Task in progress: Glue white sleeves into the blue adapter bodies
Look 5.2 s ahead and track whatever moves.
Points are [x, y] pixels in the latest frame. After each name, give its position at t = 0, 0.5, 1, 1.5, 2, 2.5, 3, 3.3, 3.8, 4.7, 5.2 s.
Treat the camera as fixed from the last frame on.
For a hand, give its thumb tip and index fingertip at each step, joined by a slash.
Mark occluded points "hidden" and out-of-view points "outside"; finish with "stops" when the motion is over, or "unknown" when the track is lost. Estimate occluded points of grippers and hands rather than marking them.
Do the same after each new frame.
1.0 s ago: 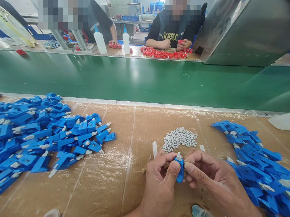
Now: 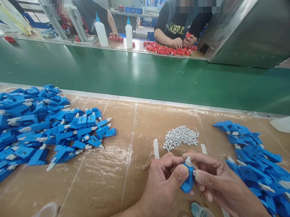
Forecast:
blue adapter body: [188, 177] [189, 177] outside outside outside hidden hidden hidden hidden hidden hidden
blue adapter body: hidden hidden hidden hidden hidden hidden hidden hidden hidden [282, 182] [183, 183]
small white sleeve: [194, 172] [195, 173] [211, 206] outside outside hidden hidden hidden hidden hidden hidden
left hand: [191, 166]/[200, 174] [194, 167]/[202, 180] [214, 203]/[216, 216] outside outside unknown
right hand: [192, 171]/[179, 160] [194, 174]/[181, 166] outside/[187, 187] unknown

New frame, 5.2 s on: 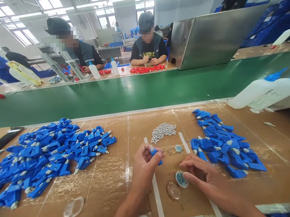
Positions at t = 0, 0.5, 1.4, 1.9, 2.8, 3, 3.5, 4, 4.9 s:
blue adapter body: [156, 155] [156, 151] [159, 146] [159, 147] [158, 146] [158, 147] [156, 144] [157, 143] [156, 147]
wooden glue toothpick: hidden hidden [169, 146] [170, 149] [181, 177] stops
small white sleeve: hidden hidden hidden hidden hidden hidden [176, 145] [176, 144] [164, 149]
left hand: [163, 149]/[157, 152] [162, 146]/[163, 148] [163, 146]/[171, 152] [164, 147]/[171, 153] [162, 146]/[168, 151] [162, 146]/[169, 152] [158, 144]/[165, 148] [159, 145]/[165, 147] [161, 150]/[165, 149]

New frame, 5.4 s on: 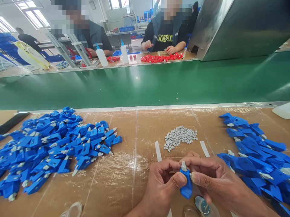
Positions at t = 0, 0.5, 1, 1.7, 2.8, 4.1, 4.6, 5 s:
blue adapter body: [186, 181] [101, 131] [118, 125] stops
blue adapter body: hidden hidden [247, 161] [192, 162] [173, 155] [184, 164] [184, 163] [178, 158]
wooden glue toothpick: [207, 206] [207, 206] [207, 206] [207, 206] hidden [192, 157] [207, 172] [204, 204]
left hand: [187, 175]/[190, 177] [108, 131]/[104, 127] [194, 160]/[197, 151] [197, 153]/[194, 154] [178, 144]/[178, 149] [186, 153]/[190, 163] [185, 152]/[189, 158] [181, 150]/[183, 152]
right hand: [189, 174]/[177, 167] [244, 156]/[235, 148] [246, 161]/[246, 165] [229, 190]/[218, 180] [220, 214]/outside [198, 153]/[196, 163] [214, 169]/[210, 173] [214, 162]/[205, 158]

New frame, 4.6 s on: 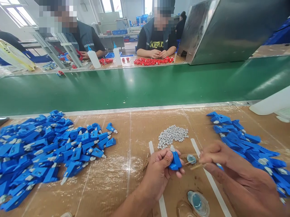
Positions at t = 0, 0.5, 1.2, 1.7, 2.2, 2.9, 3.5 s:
blue adapter body: [175, 160] [170, 155] [151, 144] [144, 141] [146, 143] [161, 152] [164, 153]
wooden glue toothpick: [197, 166] [195, 198] stops
left hand: [175, 149]/[180, 155] [171, 147]/[174, 149] [151, 137]/[154, 138] [143, 134]/[146, 134] [145, 135]/[149, 137] [161, 142]/[166, 147] [163, 143]/[168, 148]
right hand: [201, 162]/[198, 166] [202, 157]/[194, 153] [180, 138]/[177, 142] [164, 147]/[164, 152] [167, 149]/[165, 153] [181, 148]/[175, 150] [182, 146]/[182, 150]

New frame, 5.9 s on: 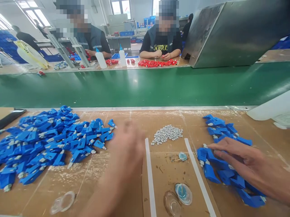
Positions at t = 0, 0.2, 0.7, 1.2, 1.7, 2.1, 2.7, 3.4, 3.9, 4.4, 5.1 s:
blue adapter body: hidden hidden hidden [202, 140] [185, 157] [164, 148] [165, 151] [170, 155] [170, 156] [170, 156] [153, 139]
wooden glue toothpick: [183, 190] [183, 190] [183, 190] [183, 190] [183, 190] [183, 190] [181, 172] [178, 149] [177, 151] [180, 166] [184, 189]
left hand: [141, 131]/[138, 126] [208, 161]/[202, 156] [215, 158]/[212, 152] [199, 132]/[196, 139] [192, 151]/[187, 156] [167, 144]/[169, 145] [168, 146]/[169, 150] [171, 147]/[172, 158] [170, 148]/[172, 159] [170, 149]/[172, 158] [153, 136]/[156, 138]
right hand: [216, 149]/[212, 150] [222, 141]/[215, 142] [222, 143]/[219, 140] unknown

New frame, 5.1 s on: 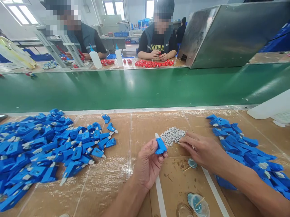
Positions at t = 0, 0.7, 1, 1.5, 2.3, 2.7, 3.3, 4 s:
blue adapter body: [160, 145] [165, 151] [171, 156] [173, 157] [175, 160] [177, 161] [176, 160] [181, 170]
small white sleeve: hidden hidden [187, 151] [188, 152] [188, 155] [181, 155] [180, 154] [186, 164]
left hand: [161, 142]/[162, 143] [165, 144]/[168, 148] [170, 148]/[173, 155] [172, 148]/[174, 155] [173, 151]/[178, 158] [178, 154]/[180, 162] [177, 155]/[177, 160] [182, 163]/[178, 170]
right hand: [183, 141]/[180, 146] [178, 141]/[183, 148] [184, 149]/[187, 157] [187, 149]/[183, 152] [188, 152]/[185, 160] [180, 151]/[182, 164] [179, 154]/[179, 164] [188, 162]/[173, 160]

